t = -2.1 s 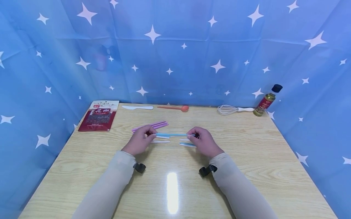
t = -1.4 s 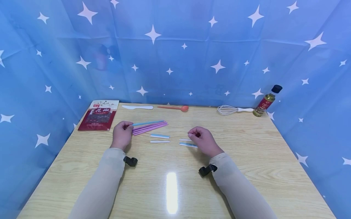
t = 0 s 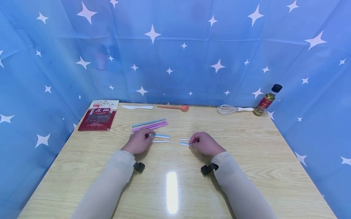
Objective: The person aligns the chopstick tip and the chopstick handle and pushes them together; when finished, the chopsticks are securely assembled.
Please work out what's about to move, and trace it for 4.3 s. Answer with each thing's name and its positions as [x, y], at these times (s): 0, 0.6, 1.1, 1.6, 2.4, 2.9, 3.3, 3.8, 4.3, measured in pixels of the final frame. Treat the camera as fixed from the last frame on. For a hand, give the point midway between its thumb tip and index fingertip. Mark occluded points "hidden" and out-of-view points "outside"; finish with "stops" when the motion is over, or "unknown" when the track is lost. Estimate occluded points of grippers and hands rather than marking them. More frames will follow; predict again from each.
blue chopstick tip: [186, 144] [186, 144] [186, 144] [187, 144] [183, 138] stops
left hand: [158, 135] [159, 139] [158, 142] [157, 143] [161, 138] stops
right hand: [194, 145] [195, 145] [196, 146] [197, 146] [191, 138] stops

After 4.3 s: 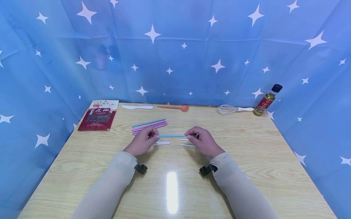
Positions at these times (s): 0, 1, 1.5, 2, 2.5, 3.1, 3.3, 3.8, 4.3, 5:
blue chopstick handle: [166, 136] [160, 131] [141, 124] stops
blue chopstick tip: [183, 136] [180, 131] [158, 121] stops
white chopstick handle: [161, 144] [161, 144] [161, 144] [161, 144] [161, 144] [161, 144] [161, 144] [161, 145] [163, 139] [165, 137]
white chopstick tip: [188, 145] [188, 145] [188, 145] [188, 145] [188, 145] [188, 145] [188, 145] [187, 146] [183, 138] [183, 137]
left hand: [163, 137] [156, 131] [137, 123] [136, 124] [139, 125] [158, 142] [158, 144] [157, 147] [160, 142] [161, 140]
right hand: [191, 136] [193, 132] [194, 132] [194, 132] [194, 133] [194, 144] [194, 146] [196, 148] [191, 139] [190, 139]

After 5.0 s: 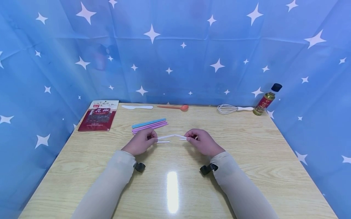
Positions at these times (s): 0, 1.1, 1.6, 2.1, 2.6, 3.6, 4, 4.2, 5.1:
white chopstick handle: [165, 137] [165, 138] [165, 138] [165, 136] [166, 135] [166, 136] [163, 133] [156, 130] [152, 130]
white chopstick tip: [183, 137] [182, 138] [182, 138] [182, 136] [184, 135] [183, 137] [183, 133] [175, 129] [163, 127]
left hand: [161, 140] [162, 139] [162, 138] [162, 137] [163, 135] [163, 137] [159, 133] [152, 131] [149, 134]
right hand: [190, 138] [190, 139] [190, 138] [191, 136] [190, 136] [190, 138] [192, 133] [194, 130] [195, 136]

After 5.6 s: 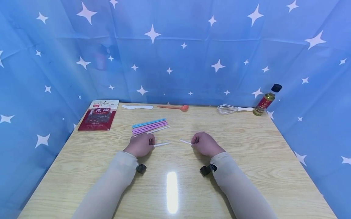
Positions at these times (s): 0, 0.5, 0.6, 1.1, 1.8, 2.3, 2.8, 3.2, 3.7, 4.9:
white chopstick handle: [161, 145] [164, 139] [165, 139] [165, 137] [166, 137] [167, 135] [166, 135] [166, 135] [165, 136] [148, 134]
white chopstick tip: [188, 142] [183, 139] [183, 139] [182, 138] [183, 137] [185, 135] [184, 135] [184, 135] [184, 135] [163, 129]
left hand: [158, 147] [161, 140] [161, 140] [162, 139] [163, 138] [163, 136] [162, 135] [163, 136] [162, 138] [143, 139]
right hand: [197, 145] [193, 141] [193, 141] [192, 140] [192, 139] [194, 136] [192, 137] [192, 137] [192, 135] [194, 133]

